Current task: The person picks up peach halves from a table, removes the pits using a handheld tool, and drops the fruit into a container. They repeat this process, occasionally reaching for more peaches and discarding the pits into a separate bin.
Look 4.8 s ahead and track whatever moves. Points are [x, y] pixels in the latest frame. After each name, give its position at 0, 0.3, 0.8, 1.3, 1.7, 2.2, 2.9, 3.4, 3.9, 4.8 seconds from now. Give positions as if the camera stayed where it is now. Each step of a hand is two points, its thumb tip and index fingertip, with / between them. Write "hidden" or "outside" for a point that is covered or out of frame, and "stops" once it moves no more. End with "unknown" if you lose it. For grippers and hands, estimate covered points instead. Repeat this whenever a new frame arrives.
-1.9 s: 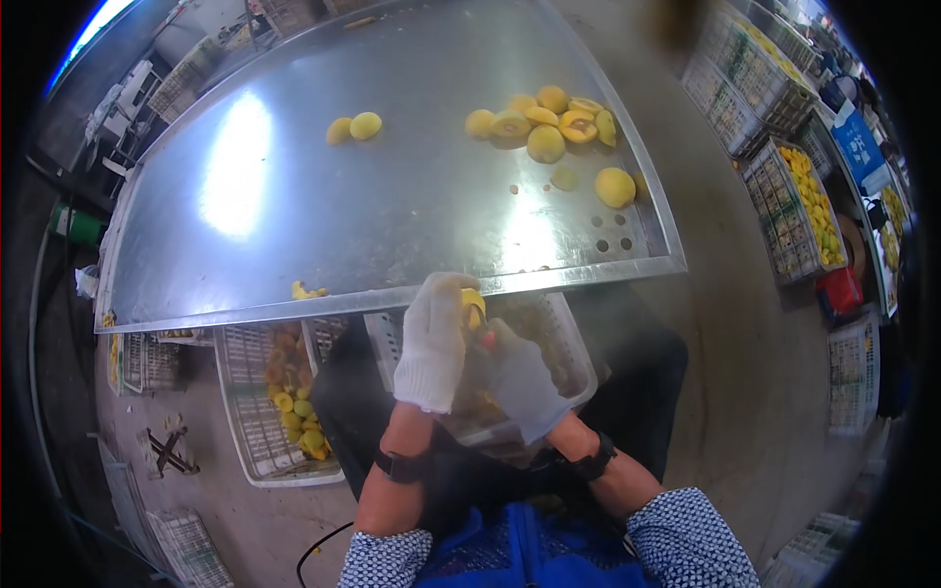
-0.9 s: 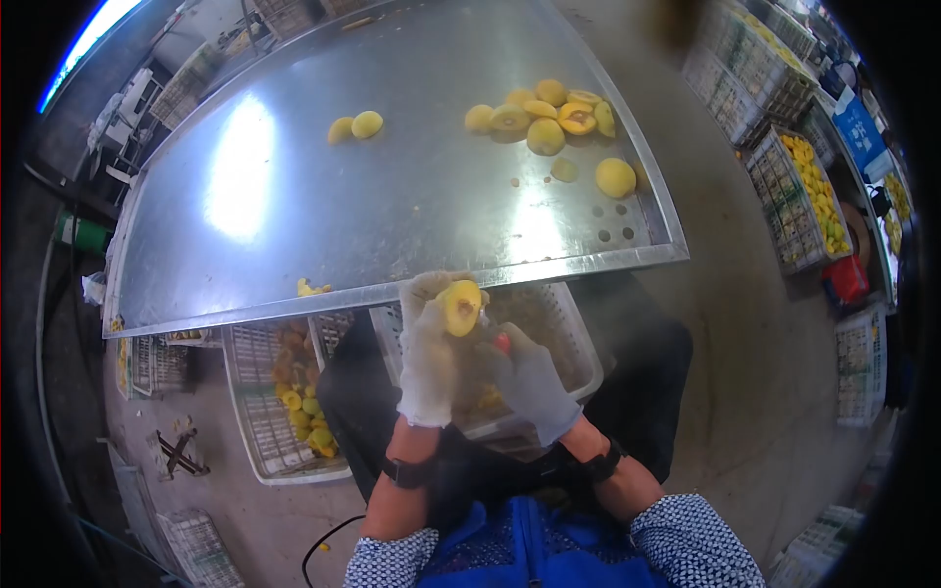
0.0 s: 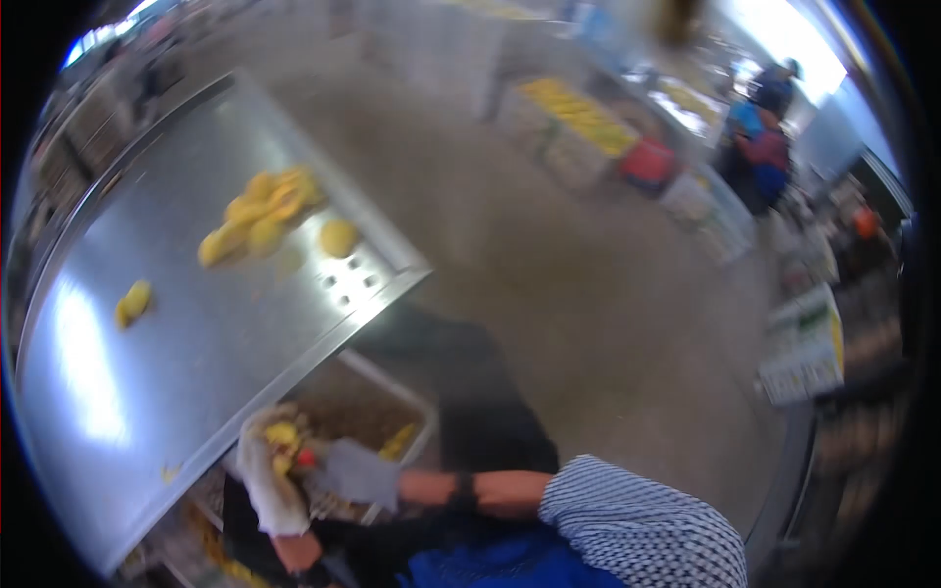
red-handled pitting tool: [304, 457] [310, 467] [316, 473] [326, 478] [334, 482] [345, 487] [333, 420] [358, 415] [358, 403] [307, 429]
yellow peach half: [282, 442] [295, 451] [305, 465] [307, 461] [304, 450] [318, 467] [250, 474] hidden hidden hidden
yellow peach half: [232, 237] [232, 237] [232, 237] [232, 237] [232, 237] [232, 237] [232, 237] [232, 237] [199, 262] [274, 415]
left hand: [256, 428]/[279, 415] [275, 426]/[290, 427] [280, 439]/[304, 438] [283, 437]/[303, 441] [264, 427]/[302, 431] [285, 438]/[319, 449] [215, 464]/[233, 451] [165, 345]/[152, 337] [205, 269]/[198, 254] [237, 409]/[258, 391]
right hand: [303, 470]/[306, 465] [299, 478]/[303, 486] [310, 477]/[333, 511] [333, 508]/[324, 500] [322, 495]/[323, 494] [330, 477]/[350, 505] [333, 410]/[339, 440] [350, 422]/[352, 435] [344, 415]/[345, 417] [294, 448]/[302, 429]

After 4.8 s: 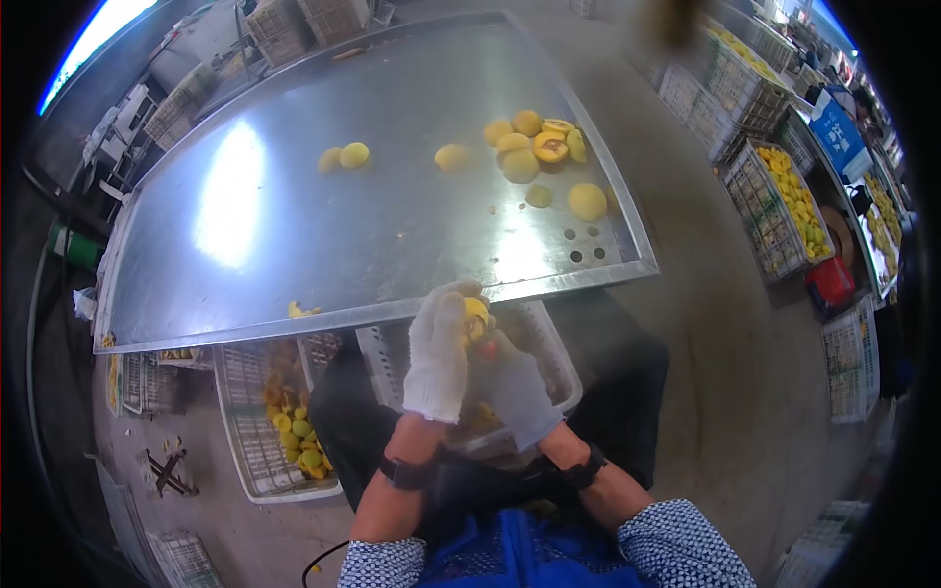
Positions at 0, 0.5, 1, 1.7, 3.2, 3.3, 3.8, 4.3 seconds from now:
red-handled pitting tool: [488, 345] [495, 358] [489, 373] [489, 381] [486, 390] [486, 388] [484, 391] [505, 354]
yellow peach half: [472, 318] [459, 333] [470, 350] [488, 353] [487, 369] [487, 370] [467, 352] [312, 339]
left hand: [453, 293]/[473, 289] [456, 318]/[460, 306] [449, 328]/[452, 331] [479, 328]/[496, 339] [477, 332]/[503, 360] [472, 333]/[501, 363] [424, 315]/[478, 327] [292, 313]/[311, 315]
right hand: [467, 355]/[480, 344] [486, 372]/[488, 356] [477, 385]/[487, 368] [477, 385]/[470, 385] [474, 399]/[459, 412] [479, 395]/[461, 411] [474, 403]/[478, 398] [495, 368]/[507, 361]

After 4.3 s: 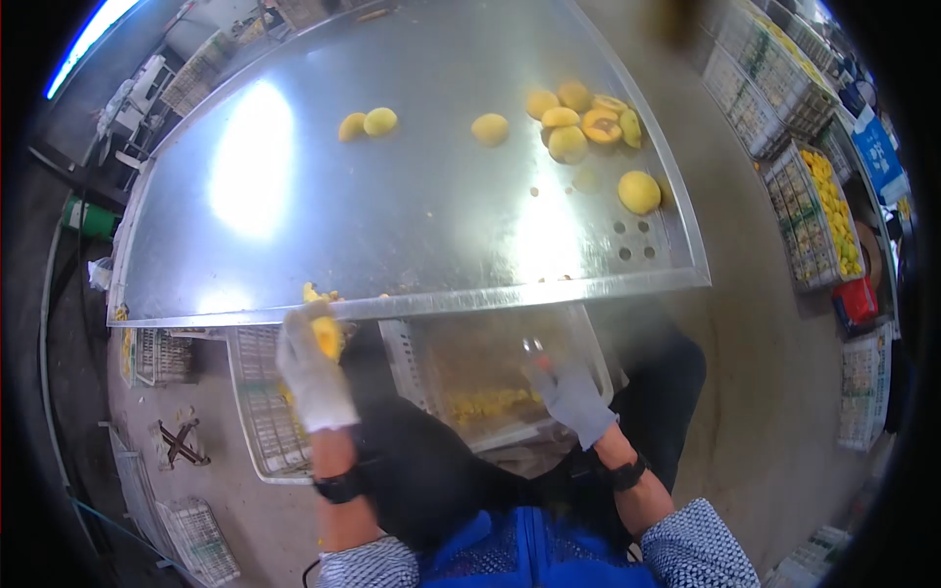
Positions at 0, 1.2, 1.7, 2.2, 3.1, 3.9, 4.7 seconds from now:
red-handled pitting tool: [540, 357] [505, 352] [507, 344] [505, 355] [509, 381] hidden [521, 363]
pale yellow peach half: [379, 122] [438, 313] [486, 326] [511, 346] [517, 366] [399, 353] hidden
left hand: [303, 311]/[325, 308] [380, 292]/[435, 267] [458, 297]/[486, 292] [482, 313]/[513, 309] [514, 330]/[530, 341] [360, 320]/[403, 319] [363, 124]/[352, 114]
right hand: [527, 372]/[540, 364] [483, 367]/[501, 354] [488, 360]/[504, 346] [495, 367]/[485, 352] [495, 392]/[490, 420] [527, 395]/[522, 388] [509, 368]/[516, 374]

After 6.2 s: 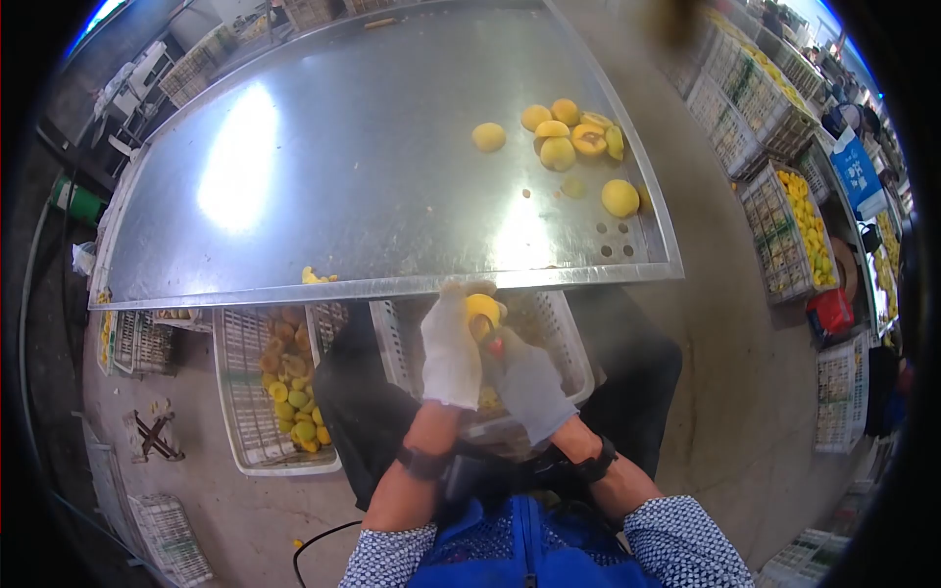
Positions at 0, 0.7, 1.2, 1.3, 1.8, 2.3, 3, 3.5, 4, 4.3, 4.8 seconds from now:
red-handled pitting tool: [494, 341] [505, 348] [552, 339] [547, 344] [543, 346] [504, 327] [514, 329] [511, 322] [515, 323] [514, 322] [518, 336]
yellow peach half: [481, 315] [501, 325] hidden hidden hidden hidden hidden hidden hidden hidden hidden
yellow peach half: [488, 137] [488, 137] [488, 137] [488, 137] [477, 139] [474, 298] [499, 302] [494, 295] [499, 295] [499, 295] [513, 307]
left hand: [444, 280]/[487, 291] [470, 285]/[517, 304] [302, 282]/[286, 274] [357, 210]/[343, 196] [496, 125]/[490, 119] [431, 270]/[482, 265] [470, 276]/[504, 277] [468, 274]/[493, 268] [498, 293]/[500, 270] [482, 280]/[502, 269] [507, 281]/[526, 293]
right hand: [479, 356]/[492, 339] [511, 358]/[495, 390] [542, 333]/[532, 355] [529, 347]/[524, 359] [533, 348]/[530, 345] [489, 340]/[506, 329] [497, 339]/[509, 329] [494, 333]/[508, 321] [499, 331]/[510, 323] [499, 330]/[512, 321] [496, 344]/[500, 339]

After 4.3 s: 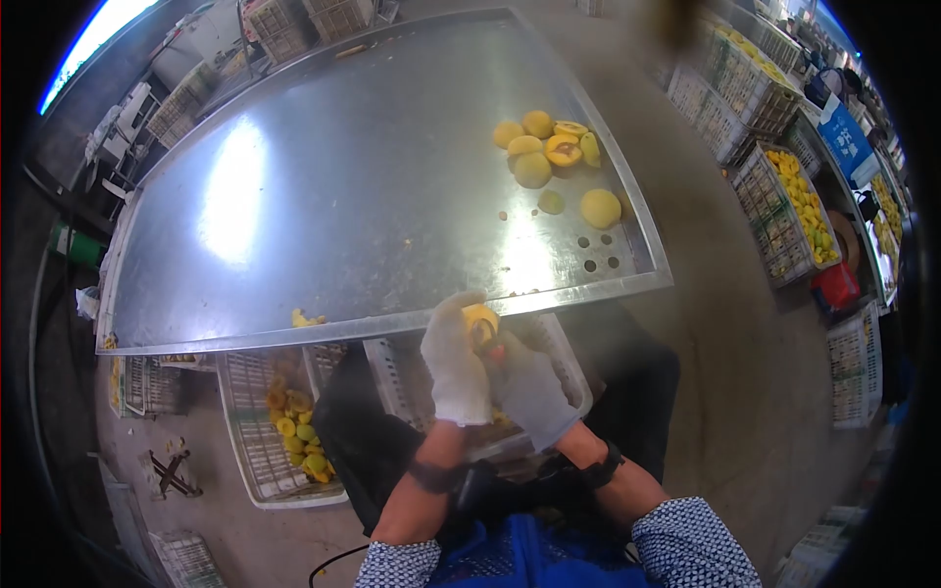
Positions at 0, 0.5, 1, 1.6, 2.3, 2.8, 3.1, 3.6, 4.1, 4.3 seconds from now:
red-handled pitting tool: [496, 351] [500, 366] [495, 394] [501, 379] [567, 371] [589, 363] [562, 367] [539, 365] [537, 376] [537, 377]
yellow peach half: [479, 325] [493, 337] [494, 371] [383, 376] hidden hidden hidden hidden hidden hidden
large yellow peach half: [600, 207] [600, 207] [600, 207] [600, 207] [600, 207] [560, 236] [522, 331] [524, 340] [532, 340] [532, 340]
left hand: [458, 314]/[477, 301] [480, 315]/[502, 324] [502, 347]/[505, 362] [360, 348]/[380, 348] [578, 198]/[566, 173] [577, 217]/[576, 207] [498, 301]/[519, 294] [510, 312]/[534, 313] [528, 313]/[540, 317] [527, 316]/[537, 318]
right hand: [480, 361]/[494, 351] [477, 377]/[483, 370] [473, 401]/[474, 416] [499, 393]/[503, 412] [553, 378]/[554, 389] [578, 364]/[573, 372] [547, 376]/[558, 371] [521, 375]/[534, 353] [517, 384]/[518, 371] [516, 385]/[515, 373]

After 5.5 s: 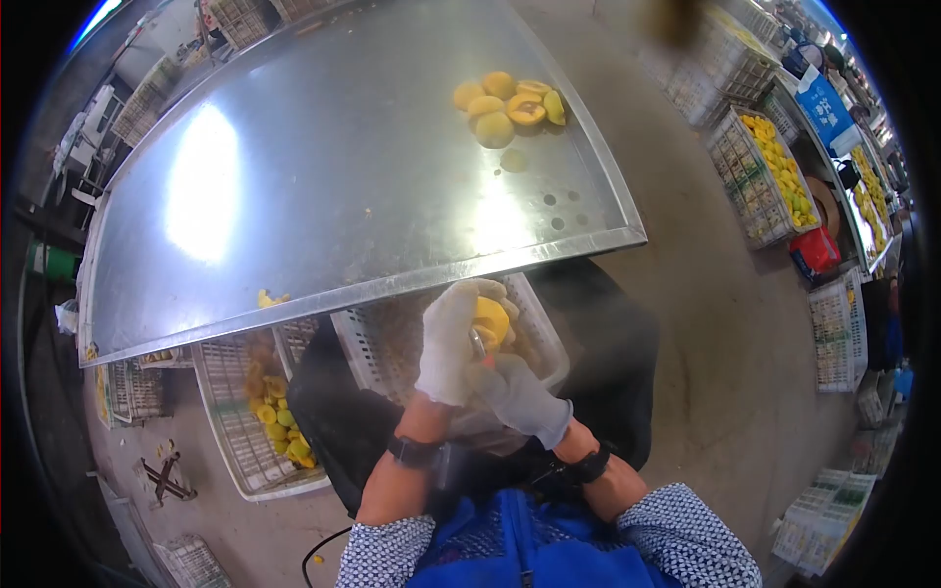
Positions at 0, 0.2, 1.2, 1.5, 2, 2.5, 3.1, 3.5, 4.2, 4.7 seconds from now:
red-handled pitting tool: [487, 356] [487, 363] [503, 359] [514, 348] [518, 335] [514, 325] [476, 326] [477, 338] [504, 336] [515, 334]
large yellow peach half: [488, 322] [459, 323] [355, 306] hidden hidden hidden hidden hidden hidden hidden
yellow peach half: [485, 106] [485, 106] [485, 106] [485, 106] [491, 112] [434, 269] [469, 295] [478, 303] hidden hidden
greenish-yellow peach half: [494, 129] [494, 129] [494, 129] [494, 129] [494, 146] [484, 155] [484, 155] [484, 155] [484, 155] [486, 148]
left hand: [463, 285]/[498, 295] [410, 285]/[467, 287] [306, 291]/[330, 270] [265, 279]/[249, 266] [505, 110]/[494, 92] [398, 235]/[437, 232] [445, 272]/[468, 274] [454, 276]/[476, 281] [282, 301]/[268, 287] [497, 155]/[479, 128]
right hand: [468, 369]/[466, 389] [467, 377]/[471, 384] [495, 368]/[508, 361] [506, 357]/[517, 349] [508, 343]/[520, 343] [495, 336]/[508, 325] [462, 345]/[474, 336] [465, 352]/[463, 378] [495, 344]/[494, 365] [504, 339]/[495, 353]

